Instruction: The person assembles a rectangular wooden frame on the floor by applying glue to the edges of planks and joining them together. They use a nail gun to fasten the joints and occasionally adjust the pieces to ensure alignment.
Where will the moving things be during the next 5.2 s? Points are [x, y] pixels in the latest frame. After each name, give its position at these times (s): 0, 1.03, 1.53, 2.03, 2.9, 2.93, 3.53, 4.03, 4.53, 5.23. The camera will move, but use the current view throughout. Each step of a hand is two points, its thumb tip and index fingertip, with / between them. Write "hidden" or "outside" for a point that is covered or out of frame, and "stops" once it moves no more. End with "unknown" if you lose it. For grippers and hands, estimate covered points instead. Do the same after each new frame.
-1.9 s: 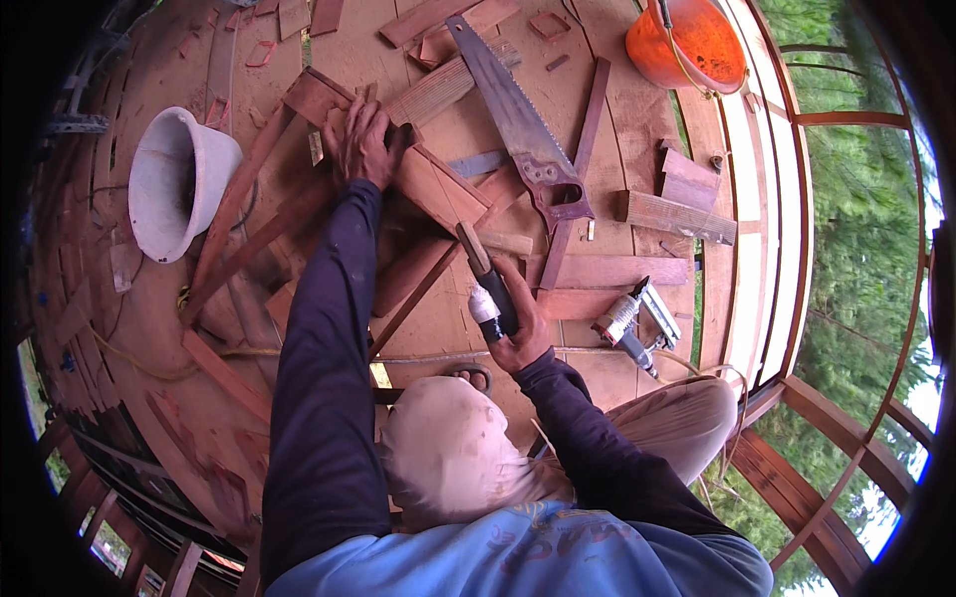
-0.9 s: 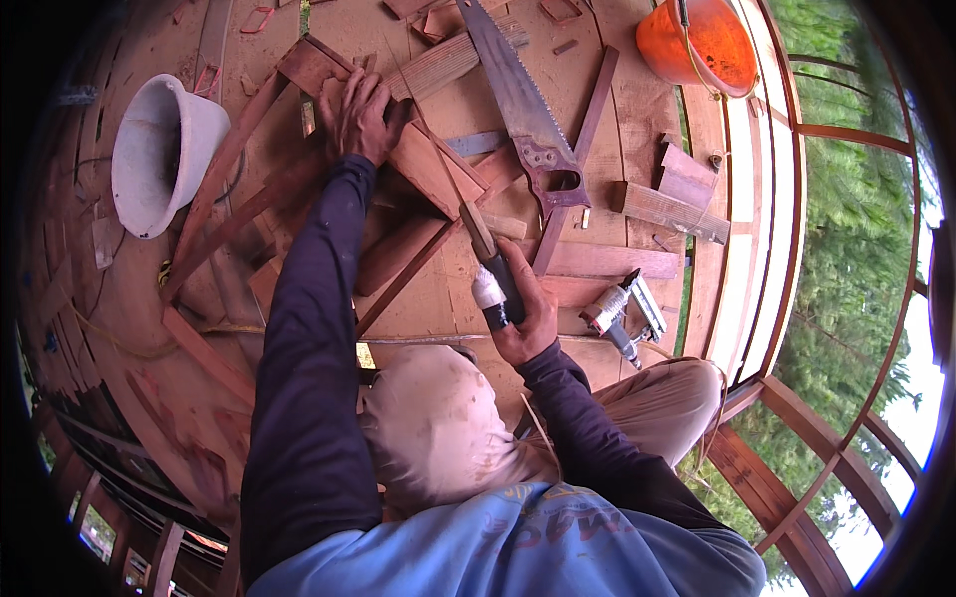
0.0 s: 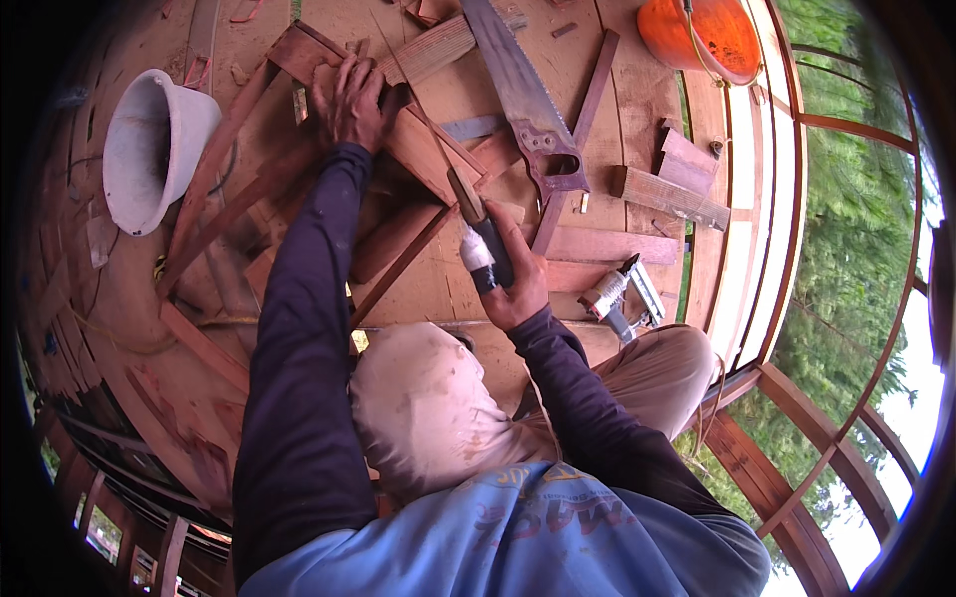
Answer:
black-handled hand saw: [451, 172] [452, 174] [474, 223] [486, 247] [478, 244] [468, 220] [436, 141] [466, 181] [629, 131] [602, 123]
long thin wooden strip: [264, 182] [265, 183] [265, 185] [261, 185] [263, 189] [264, 186] [275, 178] [274, 180] [254, 192] [359, 249]
left hand: [400, 88]/[379, 74] [395, 88]/[379, 78] [393, 91]/[377, 74] [393, 90]/[379, 77] [389, 97]/[375, 85] [391, 95]/[376, 83] [396, 87]/[376, 76] [401, 87]/[379, 79] [342, 127]/[319, 113] [386, 243]/[363, 231]
right hand: [475, 259]/[493, 200] [482, 267]/[495, 205] [498, 301]/[511, 241] [504, 314]/[518, 257] [504, 327]/[518, 276] [492, 297]/[506, 242] [460, 236]/[477, 169] [492, 267]/[515, 203] [634, 192]/[654, 167] [576, 191]/[603, 160]

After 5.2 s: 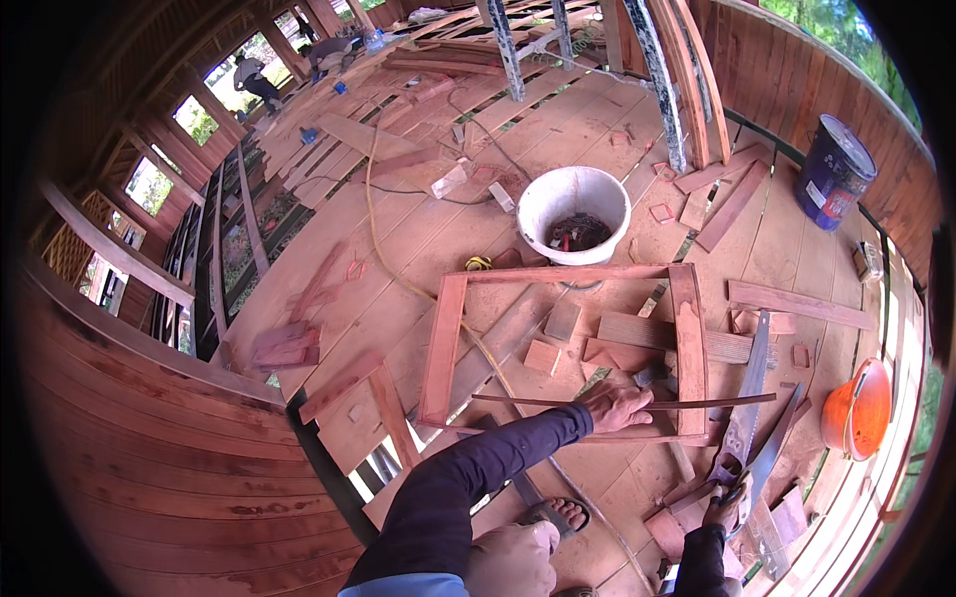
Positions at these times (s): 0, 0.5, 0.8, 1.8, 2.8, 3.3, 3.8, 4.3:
long thin wooden strip: [627, 406] [610, 421] [585, 423] [569, 368] [569, 410] [562, 431] [562, 438] [565, 438]
left hand: [644, 417]/[638, 400] [640, 430]/[640, 419] [625, 442]/[629, 430] [592, 364]/[585, 361] [597, 419]/[585, 409] [604, 429]/[594, 428] [603, 449]/[588, 436] [599, 446]/[582, 435]

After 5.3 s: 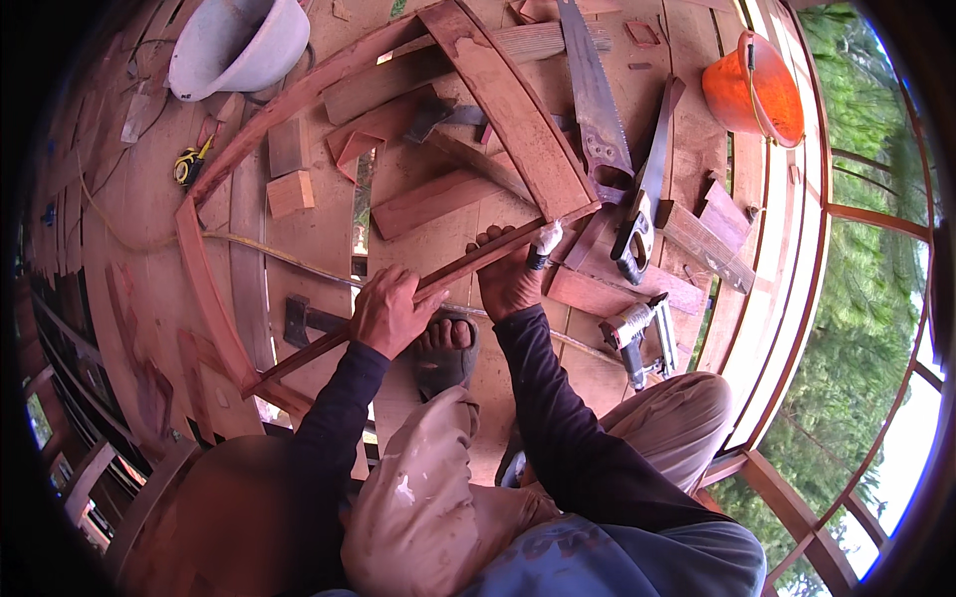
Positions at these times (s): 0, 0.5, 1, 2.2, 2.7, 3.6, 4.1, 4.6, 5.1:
long thin wooden strip: [418, 290] [423, 294] [421, 294] [408, 267] [420, 265] [424, 259] [425, 259] [423, 255] [425, 263]
pneumatic nail gun: [630, 327] [630, 327] [630, 327] [628, 357] [559, 341] [618, 291] [621, 289] [626, 285] [587, 326]
left hand: [443, 295]/[412, 291] [478, 277]/[464, 261] [481, 272]/[462, 263] [471, 262]/[438, 252] [475, 262]/[441, 251] [462, 268]/[432, 256] stops
right hand: [536, 238]/[507, 228] [516, 239]/[504, 232] [546, 280]/[548, 270] [611, 380]/[631, 351] [547, 380]/[561, 326] [590, 318]/[592, 278] [588, 318]/[597, 278] [637, 309]/[618, 271] [568, 349]/[571, 311]

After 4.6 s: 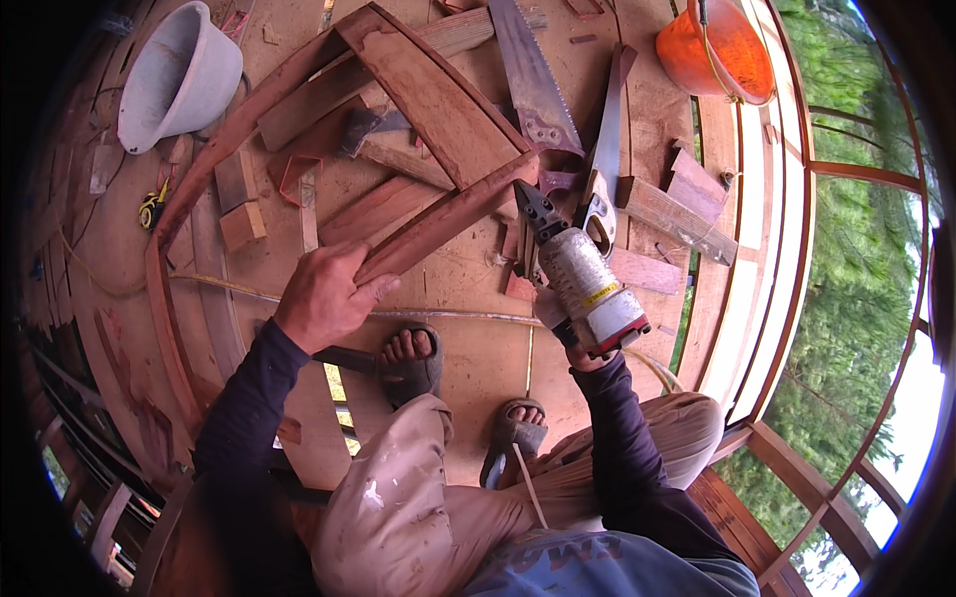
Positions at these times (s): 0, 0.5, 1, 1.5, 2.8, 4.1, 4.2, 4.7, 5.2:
long thin wooden strip: [351, 275] [355, 282] [349, 294] [357, 306] [361, 274] [379, 276] [377, 277] [361, 286] [367, 255]
rectangular wooden frame: [435, 97] [434, 102] [433, 106] [433, 93] [450, 107] [454, 97] [453, 95] [431, 62] [418, 30]
pneumatic nail gun: [581, 275] [542, 323] [546, 317] [562, 306] [520, 321] [531, 308] [528, 311] [505, 318] [493, 309]
left hand: [393, 281]/[358, 271] [397, 284]/[362, 277] [409, 283]/[379, 273] [433, 271]/[411, 263] [410, 273]/[374, 264] [417, 260]/[402, 245] [385, 291]/[368, 280] [352, 321]/[330, 320] [367, 293]/[339, 301]
right hand: [588, 302]/[561, 263] [521, 351]/[522, 309] [521, 347]/[527, 310] [545, 335]/[539, 314] [490, 352]/[502, 317] [539, 323]/[529, 302] [537, 324]/[524, 304] [508, 348]/[502, 319] [514, 312]/[481, 310]

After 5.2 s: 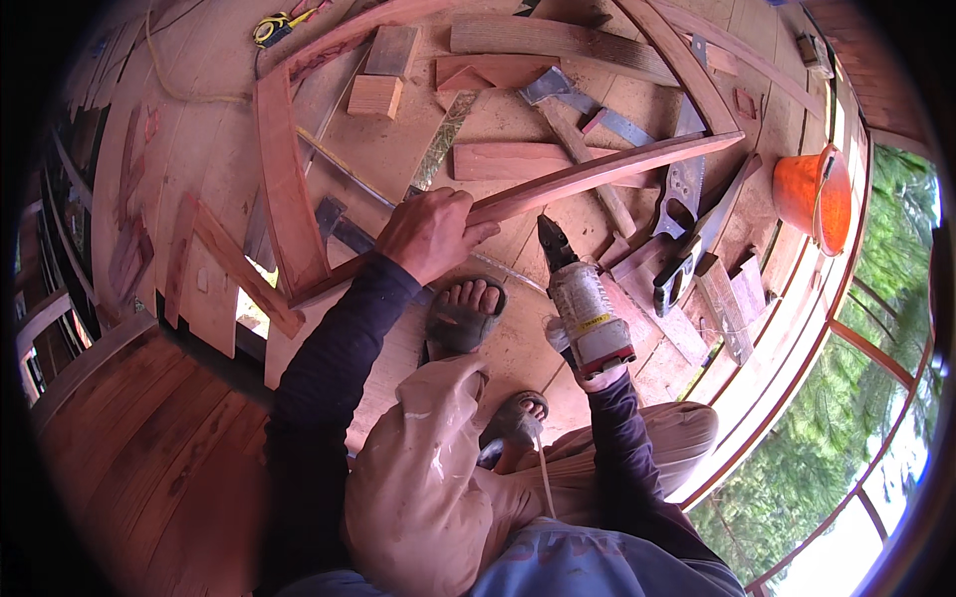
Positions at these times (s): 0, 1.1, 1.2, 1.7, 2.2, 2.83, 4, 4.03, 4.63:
long thin wooden strip: [515, 196] [525, 185] [525, 182] [523, 183] [514, 185] [522, 209] [536, 202] stops
rectangular wooden frame: [684, 63] [699, 73] [699, 72] [698, 72] [692, 72] [679, 85] [714, 53] stops
pneumatic nail gun: [583, 303] [592, 287] [592, 283] [583, 308] [549, 305] [564, 314] [529, 340] stops
left hand: [495, 228]/[458, 219] [489, 225]/[451, 215] [488, 224]/[449, 214] [480, 229]/[447, 216] [471, 229]/[441, 218] [466, 245]/[454, 228] [426, 293]/[409, 269] stops
right hand: [599, 314]/[570, 298] [618, 286]/[582, 264] [617, 282]/[578, 263] [581, 318]/[567, 290] [534, 352]/[542, 297] [551, 352]/[556, 308] [521, 389]/[525, 329] [521, 387]/[526, 333] [525, 370]/[526, 321]

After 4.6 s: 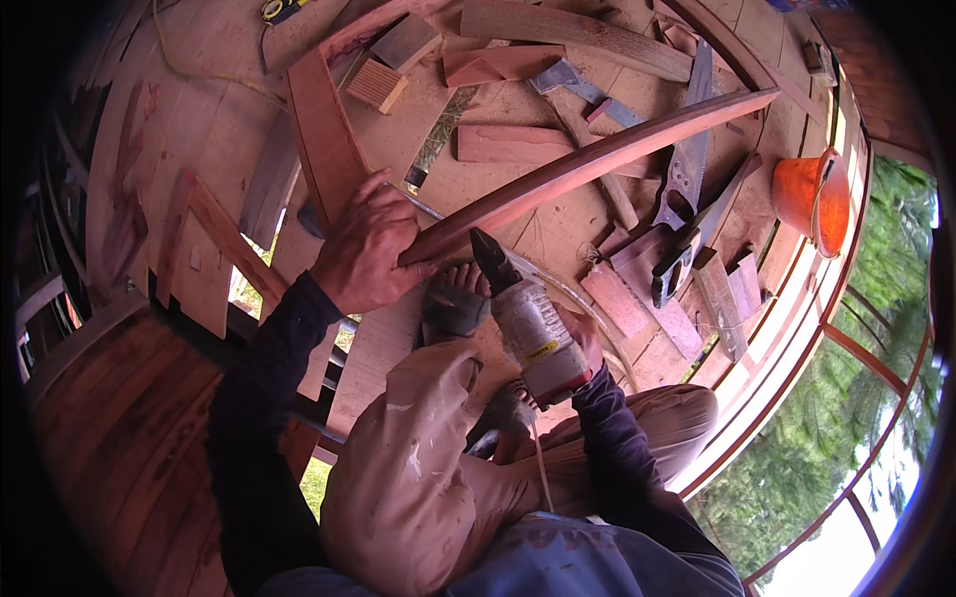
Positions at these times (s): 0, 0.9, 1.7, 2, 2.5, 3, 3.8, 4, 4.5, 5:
long thin wooden strip: [538, 176] [543, 173] [550, 176] [549, 177] [552, 181] [558, 174] [566, 174] [566, 173] [569, 168] [562, 163]
rectangular wooden frame: [720, 40] [730, 43] [731, 37] [724, 38] [724, 41] [703, 53] [703, 43] [706, 47] [726, 55] [742, 48]
pneumatic nail gun: [530, 325] [536, 323] [519, 350] [521, 348] [530, 346] [560, 324] [516, 328] [514, 332] [518, 332] [521, 330]
left hand: [420, 270]/[407, 245] [424, 269]/[408, 247] [427, 273]/[406, 260] [430, 272]/[405, 259] [436, 268]/[421, 253] [439, 214]/[414, 161] [419, 199]/[406, 174] [418, 199]/[410, 175] [404, 193]/[401, 175] [394, 190]/[408, 180]
right hand: [523, 353]/[526, 303] [524, 350]/[531, 308] [516, 383]/[519, 321] [515, 379]/[518, 319] [518, 376]/[524, 319] [535, 358]/[547, 311] [509, 383]/[518, 316] [512, 384]/[515, 314] [520, 374]/[521, 307] [519, 360]/[521, 303]

